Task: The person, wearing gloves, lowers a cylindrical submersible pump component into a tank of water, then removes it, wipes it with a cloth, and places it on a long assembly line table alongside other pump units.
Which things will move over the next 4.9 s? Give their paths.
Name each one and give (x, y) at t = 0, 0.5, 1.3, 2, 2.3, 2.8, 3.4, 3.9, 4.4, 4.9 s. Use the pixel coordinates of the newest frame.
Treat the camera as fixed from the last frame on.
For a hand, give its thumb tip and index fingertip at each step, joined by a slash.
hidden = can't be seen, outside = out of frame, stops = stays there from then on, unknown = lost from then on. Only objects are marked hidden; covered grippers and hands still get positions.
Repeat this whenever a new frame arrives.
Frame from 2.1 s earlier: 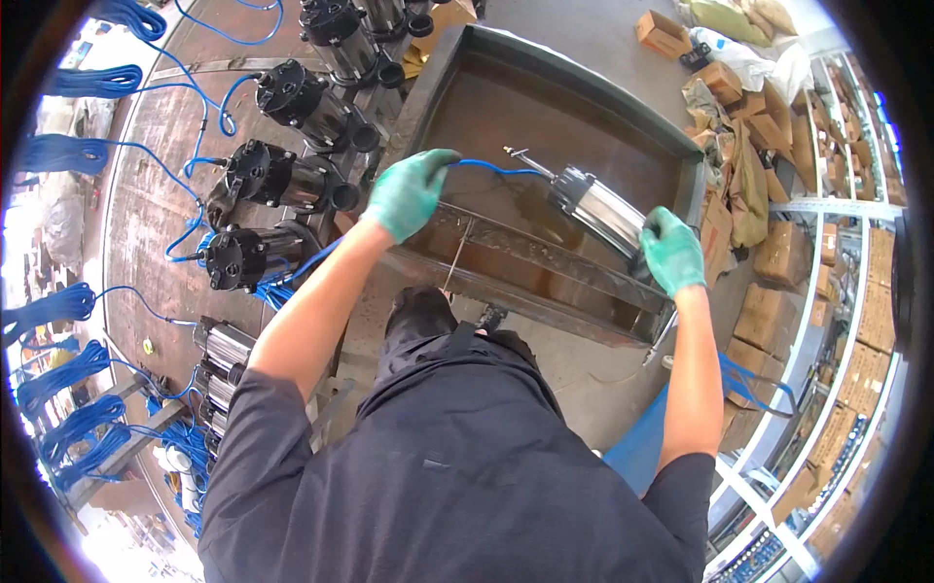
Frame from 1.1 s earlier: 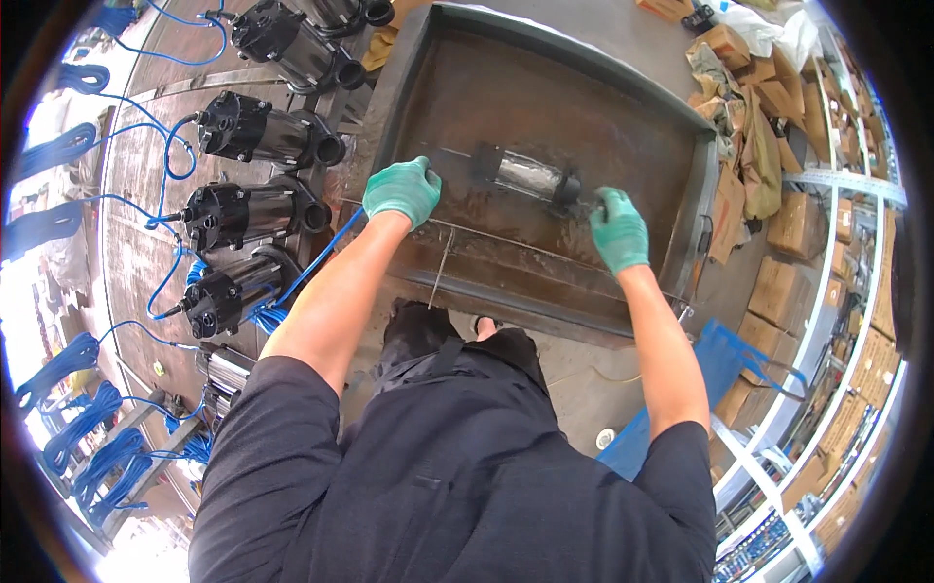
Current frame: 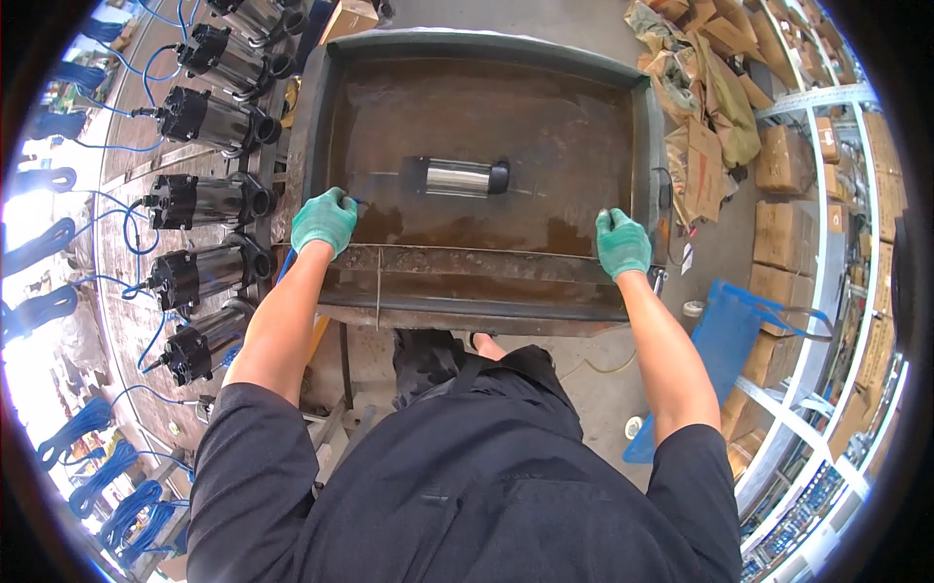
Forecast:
metal tube with cross valve: (530, 192) (530, 192) (530, 192) (530, 192) (530, 192) (530, 192) (528, 192) (517, 207) (512, 213) (515, 215)
left hand: (348, 198)/(342, 197) (348, 197)/(342, 197) (347, 198)/(341, 199) (347, 199)/(341, 199) (347, 199)/(341, 199) (343, 200)/(338, 196) (482, 177)/(469, 169) (463, 189)/(458, 179) (458, 198)/(456, 188) (447, 191)/(438, 184)

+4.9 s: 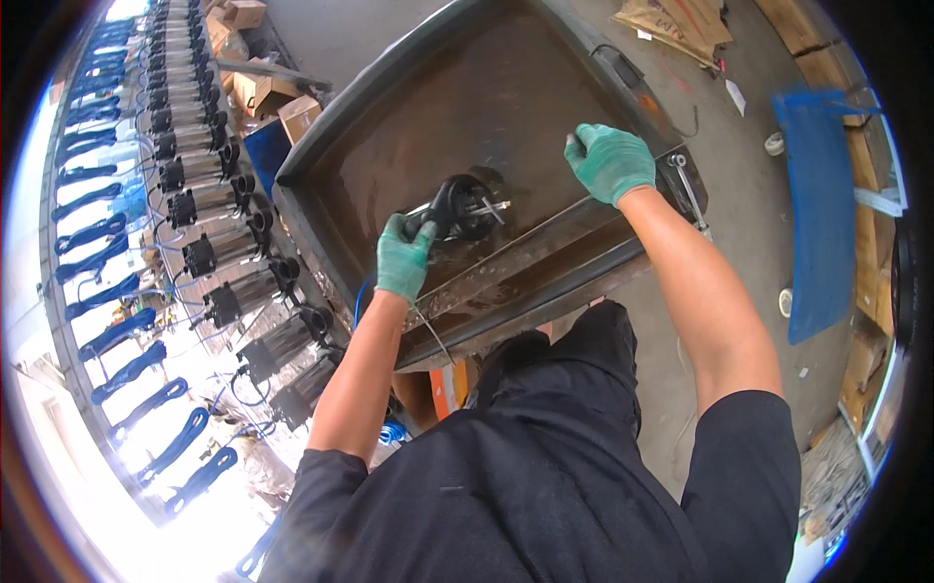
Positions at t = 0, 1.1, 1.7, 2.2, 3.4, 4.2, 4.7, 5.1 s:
steel and black submersible pump: (442, 216) (452, 344) (466, 325) (461, 323) (473, 310) stops
metal tube with elbow valve: hidden (381, 393) (385, 369) (403, 347) (407, 345) (416, 328) (415, 328) (390, 325)
metal tube with cross valve: (492, 210) (525, 334) (545, 329) (545, 329) hidden hidden hidden hidden
left hand: (435, 224)/(424, 223) (496, 332)/(473, 342) (423, 365)/(399, 358) (400, 354)/(391, 335) (395, 343)/(392, 327) (397, 315)/(412, 320) (398, 326)/(402, 317) (375, 323)/(394, 327)
right hand: (575, 136)/(587, 143) (571, 127)/(588, 130) (569, 123)/(586, 122) (475, 305)/(480, 288) (481, 274)/(489, 264) (483, 275)/(492, 261) (482, 278)/(492, 269) (486, 272)/(492, 256)

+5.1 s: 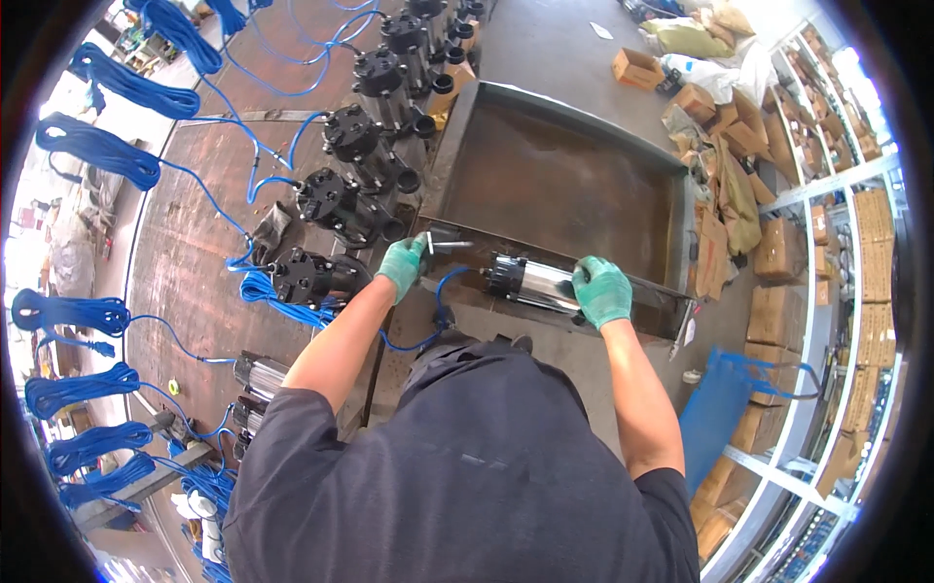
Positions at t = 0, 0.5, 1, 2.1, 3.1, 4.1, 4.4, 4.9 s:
metal tube with cross valve: hidden hidden (614, 300) (617, 312) (614, 300) (652, 312) (680, 313) (676, 317)
left hand: (426, 232)/(431, 250) (502, 284)/(494, 254) (515, 293)/(505, 259) (518, 287)/(509, 257) (515, 289)/(507, 259) (506, 287)/(508, 266) (496, 296)/(485, 259) (495, 294)/(483, 256)
right hand: (581, 268)/(585, 264) (611, 252)/(607, 249) (618, 303)/(608, 292) (621, 292)/(604, 289) (619, 283)/(604, 278) (659, 314)/(661, 315) (682, 324)/(686, 320) (672, 325)/(675, 321)

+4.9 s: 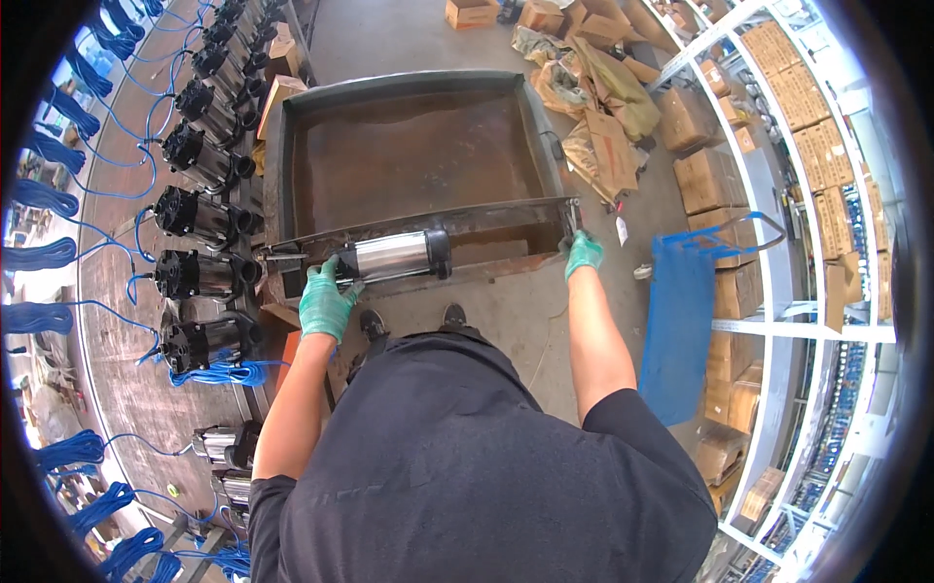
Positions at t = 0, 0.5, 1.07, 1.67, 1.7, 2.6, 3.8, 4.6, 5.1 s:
steel and black submersible pump: (391, 257) (389, 255) (460, 237) (474, 234) (475, 234) (398, 253) (389, 255) (392, 258) (248, 384)
coiled blue power cable: (219, 375) (219, 375) (219, 375) (219, 375) (219, 375) (219, 375) (219, 375) (199, 418) outside
left hand: (360, 285)/(334, 256) (353, 283)/(331, 256) (377, 284)/(375, 265) (445, 267)/(436, 260) (447, 265)/(439, 261) (299, 268)/(316, 273) (279, 345)/(277, 347) (221, 422)/(221, 411) unknown
right hand: (576, 231)/(578, 226) (426, 241)/(439, 218) (509, 230)/(501, 217) (505, 239)/(497, 225) (505, 240)/(498, 225) (482, 231)/(470, 217) (441, 226)/(444, 206) (447, 237)/(433, 226) (285, 355)/(281, 347)

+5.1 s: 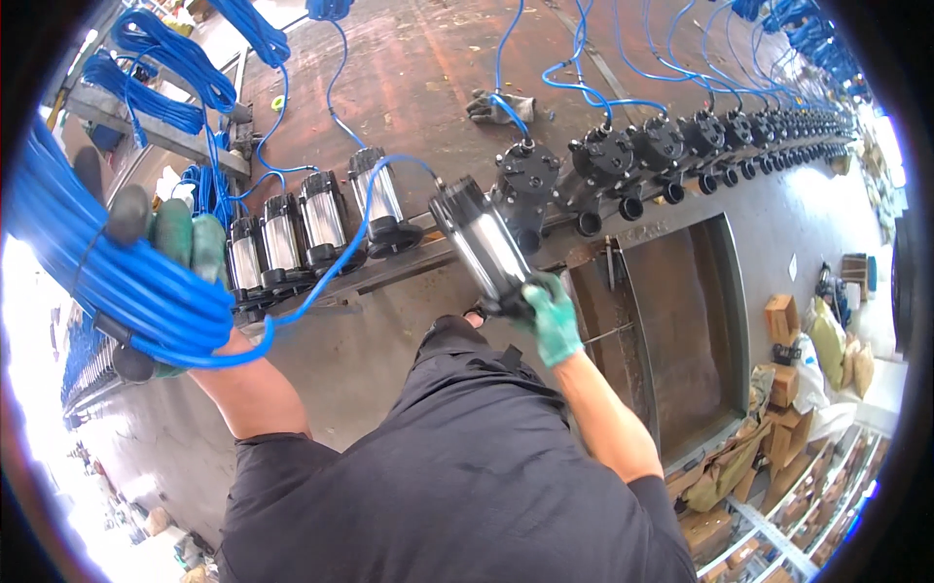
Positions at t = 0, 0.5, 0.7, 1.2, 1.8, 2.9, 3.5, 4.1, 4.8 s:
steel and black submersible pump: (485, 245) (438, 175) stops
steel and black submersible pump: (525, 188) (525, 188) (525, 188) (525, 188) (525, 188) (629, 348) (622, 375) stops
coiled blue power cable: (117, 262) (135, 110) outside outside outside outside stops
coiled blue power cable: outside outside outside outside outside outside outside outside (492, 45)
left hand: (113, 327)/(104, 153) (289, 175)/(242, 134) (359, 117)/(310, 72) outside (425, 21)/(397, 5) (654, 287)/(632, 315) (560, 52)/(551, 56) outside (479, 68)/(484, 80)
right hand: (527, 289)/(529, 277) (458, 211)/(464, 193) (522, 260)/(518, 253) (621, 364)/(618, 361) (620, 371)/(618, 365) (612, 380)/(624, 363) (634, 420)/(641, 406) stops

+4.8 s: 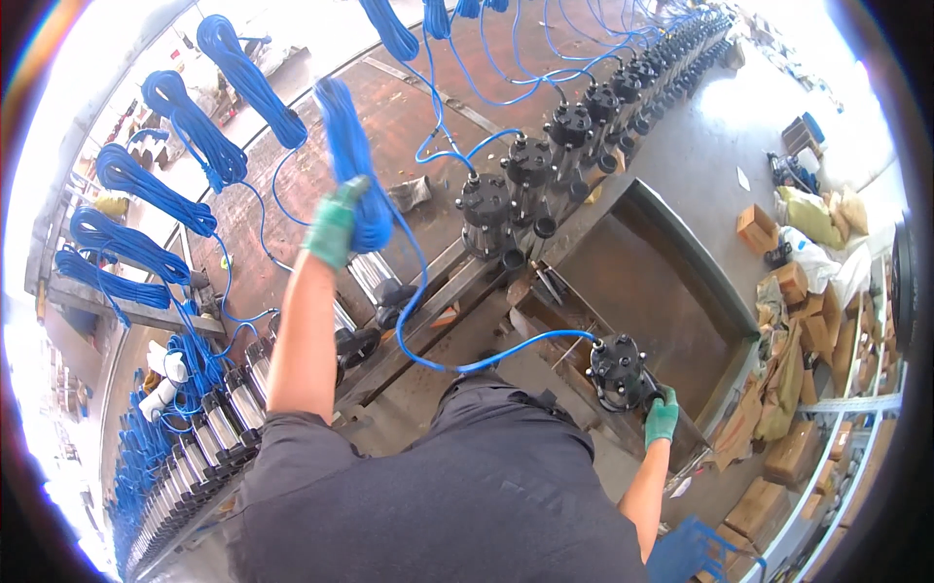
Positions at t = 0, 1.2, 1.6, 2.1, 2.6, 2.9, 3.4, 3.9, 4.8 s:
steel and black submersible pump: (622, 373) (611, 369) (596, 361) (595, 357) (593, 354) (592, 353) (593, 354) (593, 356) (597, 363)
coiled blue power cable: (353, 163) (427, 212) stops
metal tube with cross valve: (695, 464) (695, 464) (678, 473) (660, 431) (651, 419) (649, 420) (639, 414) stops
left hand: (363, 178)/(375, 184) (563, 335)/(557, 319) (569, 352)/(558, 319) (565, 349)/(554, 317) (562, 345)/(553, 316) (562, 345)/(552, 315) (563, 344)/(555, 315) (565, 346)/(555, 315) (567, 354)/(557, 325)
right hand: (657, 399)/(655, 386) (641, 401)/(663, 391) (660, 479)/(665, 487) (649, 434)/(649, 429) (637, 413)/(637, 408) (637, 410)/(636, 406) (641, 400)/(638, 401) (647, 403)/(627, 415) (638, 410)/(627, 416)

